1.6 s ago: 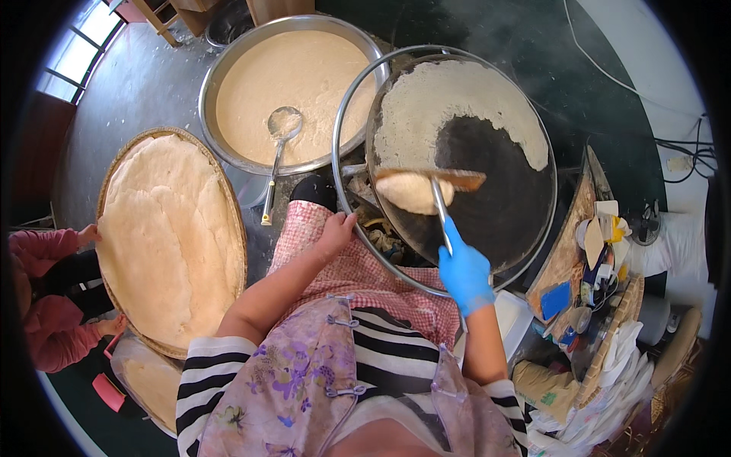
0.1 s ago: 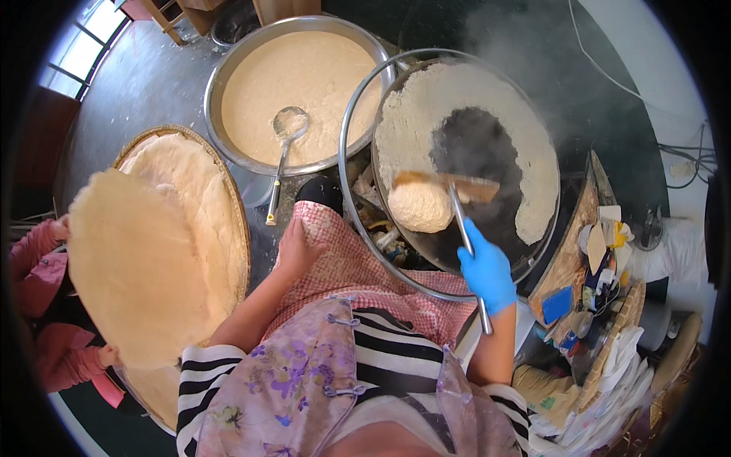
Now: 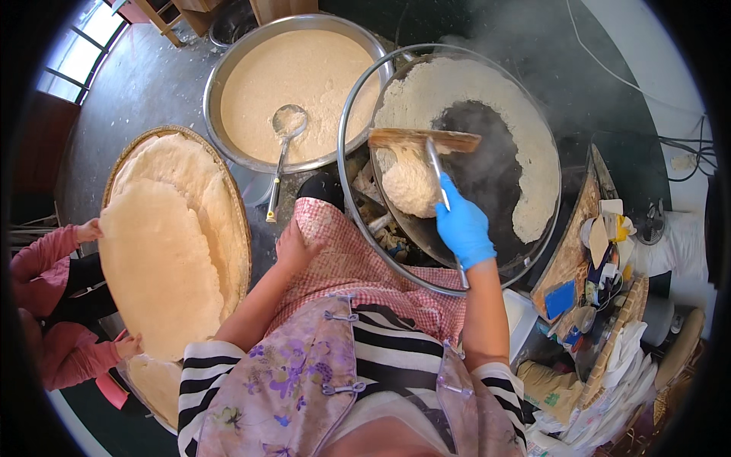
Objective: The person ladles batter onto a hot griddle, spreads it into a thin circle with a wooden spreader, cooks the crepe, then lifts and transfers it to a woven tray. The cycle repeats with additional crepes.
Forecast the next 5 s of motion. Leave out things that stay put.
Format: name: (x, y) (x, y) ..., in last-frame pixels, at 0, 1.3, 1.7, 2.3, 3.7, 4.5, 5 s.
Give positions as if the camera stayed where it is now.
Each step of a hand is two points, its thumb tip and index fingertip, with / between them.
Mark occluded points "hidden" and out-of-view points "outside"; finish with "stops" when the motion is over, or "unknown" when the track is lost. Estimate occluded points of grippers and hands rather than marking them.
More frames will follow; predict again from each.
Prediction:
wooden T-shaped spreader with metal handle: (429, 145) (452, 173) (452, 175) (431, 134) (475, 131) (475, 146) (482, 165)
left hand: (321, 245)/(293, 217) (353, 237)/(352, 244) (367, 220)/(364, 225) (368, 234)/(370, 236) (333, 215)/(335, 221) (336, 174)/(339, 185) (351, 212)/(355, 220)
right hand: (445, 213)/(448, 181) (466, 235)/(468, 200) (466, 233)/(467, 199) (451, 201)/(451, 168) (499, 187)/(500, 166) (495, 204)/(496, 183) (506, 220)/(507, 199)

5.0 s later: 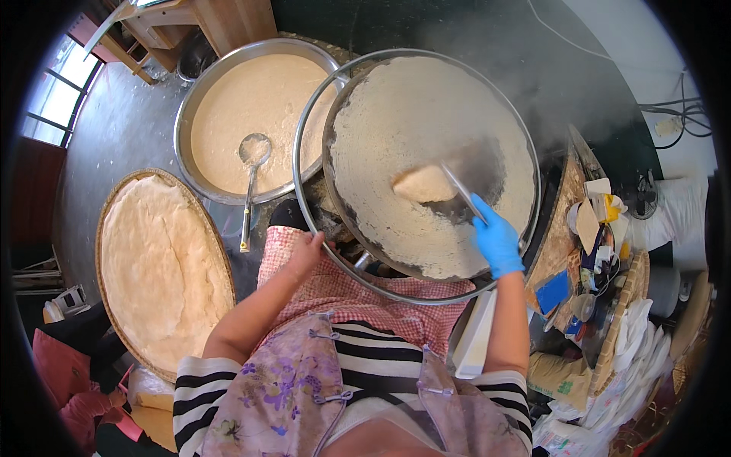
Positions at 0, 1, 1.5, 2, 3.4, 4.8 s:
wooden T-shaped spreader with metal handle: (444, 168) (443, 167) (427, 145) (430, 169) (477, 157) (292, 137)
left hand: (322, 233)/(327, 240) (312, 208)/(315, 215) (329, 251)/(338, 256) (297, 194)/(304, 202) (314, 252)/(318, 248) (319, 231)/(320, 238)
right hand: (478, 222)/(476, 199) (478, 214)/(475, 189) (465, 197)/(460, 174) (474, 214)/(469, 195) (493, 209)/(494, 194) (355, 143)/(362, 149)

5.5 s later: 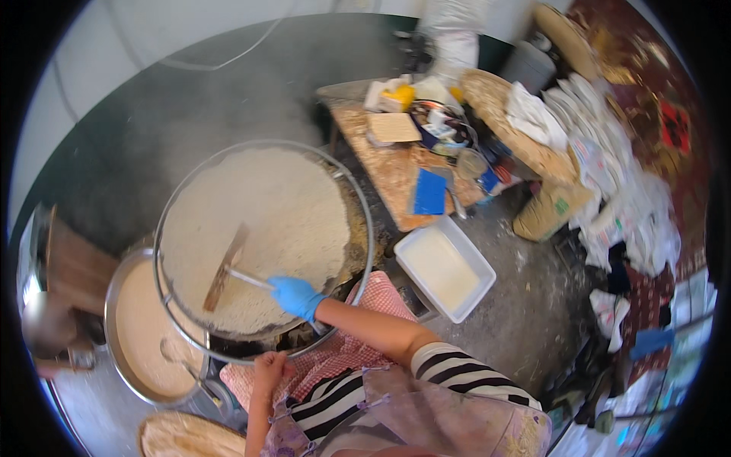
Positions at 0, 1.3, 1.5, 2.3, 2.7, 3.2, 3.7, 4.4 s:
wooden T-shaped spreader with metal handle: (231, 270) (305, 271) (309, 267) (297, 234) (223, 267) (208, 301) (187, 317) (192, 320)
blue rectangular scraper: (431, 192) (431, 192) (431, 192) (431, 192) (431, 192) (431, 192) (440, 196) (337, 277)
left hand: (283, 353)/(287, 364) (371, 319)/(374, 311) (367, 317)/(369, 309) (335, 307)/(336, 299) (268, 348)/(269, 332) (254, 367)/(264, 357) (243, 371)/(258, 359) (221, 373)/(252, 369)
right hand: (273, 292)/(271, 287) (356, 316)/(351, 299) (356, 315)/(354, 299) (352, 319)/(359, 291) (415, 307)/(419, 295) (438, 214)/(443, 215) (444, 203)/(454, 193) (352, 255)/(341, 254)

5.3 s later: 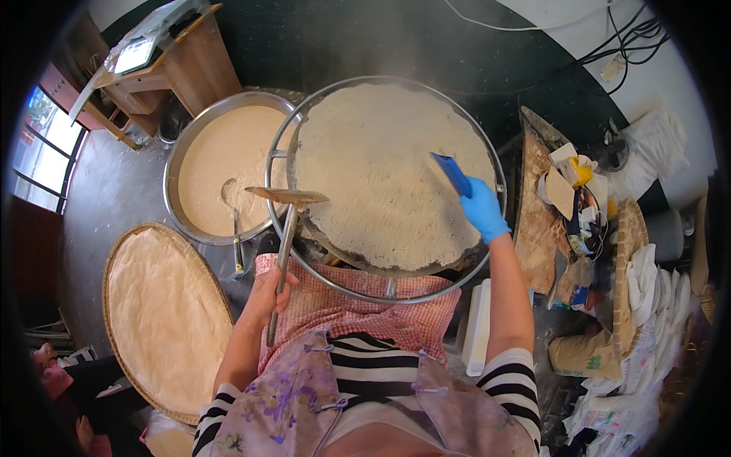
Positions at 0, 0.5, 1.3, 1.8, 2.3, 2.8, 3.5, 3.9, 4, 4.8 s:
wooden T-shaped spreader with metal handle: (294, 202) (298, 185) (385, 184) (345, 194) (275, 191) (264, 194) (302, 185) (300, 185) (294, 187) (295, 178)
blue rectangular scraper: (451, 174) (429, 157) (436, 234) (407, 272) (381, 269) (328, 258) (426, 275) (479, 238) (482, 228) (471, 176)
left hand: (273, 263)/(294, 283) (280, 244)/(299, 264) (349, 254)/(358, 261) (304, 273)/(325, 278) (262, 275)/(282, 274) (256, 276)/(275, 274) (281, 269)/(301, 268) (280, 273)/(300, 270) (280, 276)/(298, 272) (292, 265)/(302, 257)
right hand: (466, 195)/(464, 180) (440, 181)/(439, 172) (463, 252)/(452, 223) (432, 274)/(423, 256) (409, 279)/(403, 265) (347, 261)/(340, 250) (438, 291)/(435, 275) (485, 253)/(482, 237) (490, 244)/(488, 228) (481, 199)/(473, 187)

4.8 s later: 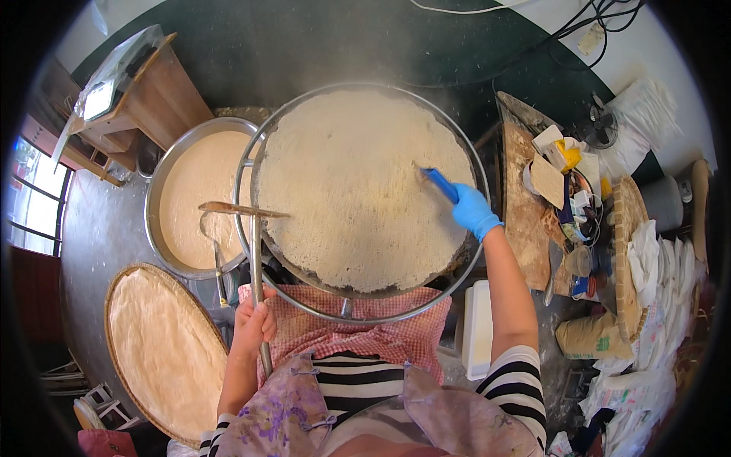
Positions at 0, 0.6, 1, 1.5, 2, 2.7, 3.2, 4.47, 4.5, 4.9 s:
wooden T-shaped spreader with metal handle: (254, 214) (263, 206) (260, 206) (240, 210) (246, 208) (255, 216) (243, 225) (340, 295) (341, 295) (298, 300)
blue rectangular scraper: (440, 184) (431, 147) (444, 138) (404, 110) (424, 154) (381, 228) (312, 208) (394, 338) (391, 337) (380, 318)
left hand: (263, 302)/(273, 292) (273, 291)/(280, 278) (272, 291)/(278, 277) (258, 287)/(264, 275) (261, 290)/(268, 276) (269, 310)/(280, 294) (261, 312)/(272, 300) (296, 358)/(313, 365) (297, 359)/(314, 367) (268, 364)/(293, 372)
right hand: (459, 203)/(449, 190) (445, 163)/(440, 152) (456, 154)/(454, 151) (414, 124)/(401, 105) (441, 168)/(436, 162) (403, 241)/(389, 224) (338, 225)/(334, 218) (404, 356)/(423, 324) (401, 356)/(418, 324) (400, 327)/(394, 315)

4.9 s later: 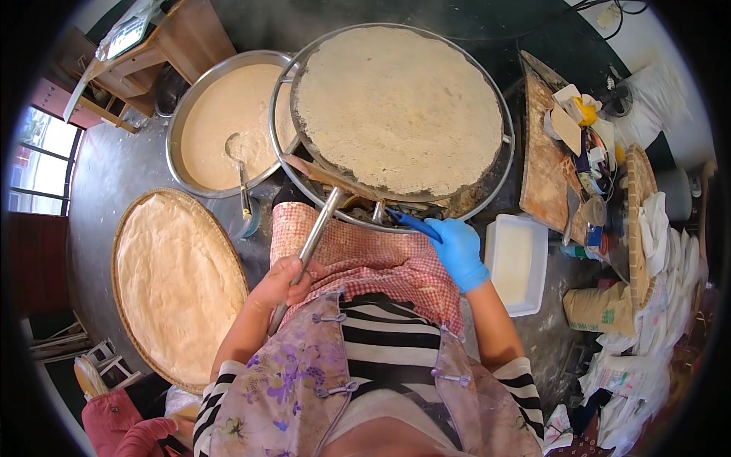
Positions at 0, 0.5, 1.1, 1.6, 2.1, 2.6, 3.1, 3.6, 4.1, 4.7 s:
wooden T-shaped spreader with metal handle: (338, 189) (359, 146) (525, 196) (508, 254) hidden hidden hidden (508, 252) stops
blue rectangular scraper: (415, 224) (453, 215) (482, 258) (504, 266) (515, 249) (456, 153) (478, 118) (503, 143) (437, 173) (430, 153)
left hand: (298, 259)/(322, 273) (320, 222)/(344, 234) (438, 252)/(446, 240) (292, 196)/(295, 202) (300, 183)/(306, 187) (348, 225)/(351, 230) (326, 230)/(329, 232) (288, 187)/(291, 187) (354, 220)/(359, 224) (315, 223)/(323, 223)
right hand: (433, 235)/(428, 221) (464, 228)/(467, 215) (497, 271)/(482, 255) (511, 276)/(494, 271) (511, 254)/(511, 247) (464, 154)/(470, 151) (482, 118)/(490, 121) (507, 146)/(508, 145) (450, 177)/(445, 171) (435, 157)/(439, 153)

